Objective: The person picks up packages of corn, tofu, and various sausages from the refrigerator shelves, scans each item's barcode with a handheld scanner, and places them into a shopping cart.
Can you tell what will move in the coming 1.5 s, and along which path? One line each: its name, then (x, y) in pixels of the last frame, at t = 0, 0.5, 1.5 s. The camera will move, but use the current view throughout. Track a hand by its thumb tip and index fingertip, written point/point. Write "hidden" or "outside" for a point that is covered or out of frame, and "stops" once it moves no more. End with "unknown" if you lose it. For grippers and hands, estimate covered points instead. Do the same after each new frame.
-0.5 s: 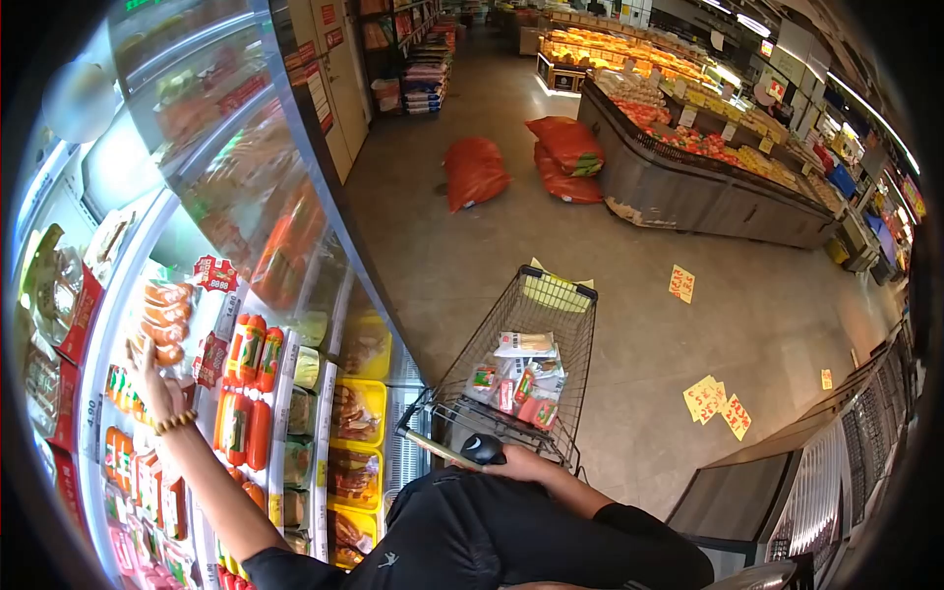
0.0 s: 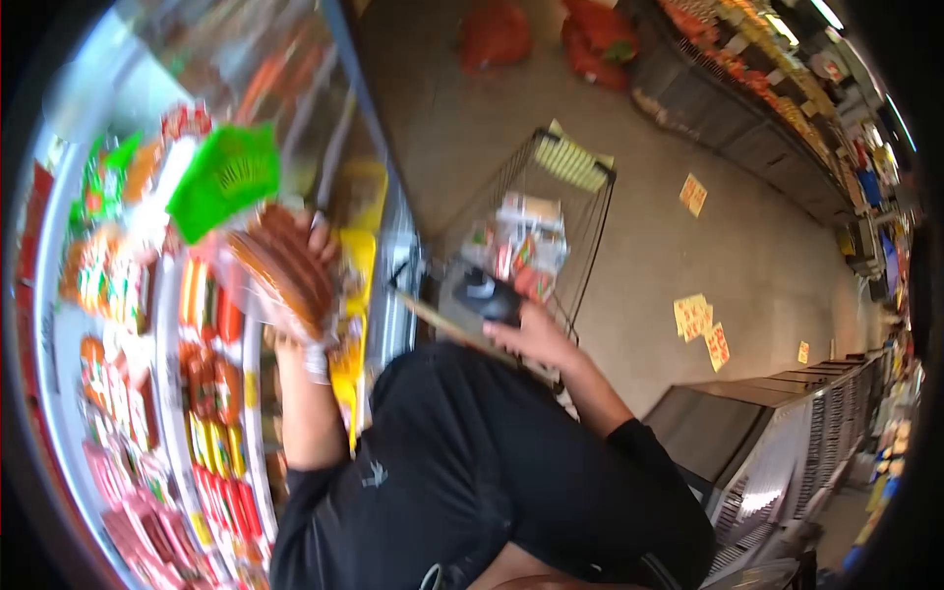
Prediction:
sausage pack with green top: (263, 236) (338, 226) (502, 228)
black handheld barcode scanner: (487, 296) (482, 335) (554, 346)
left hand: (267, 248)/(284, 203) (359, 204)/(400, 160) (481, 223)/(489, 221)
right hand: (489, 329)/(492, 315) (488, 378)/(490, 338) (552, 370)/(561, 348)

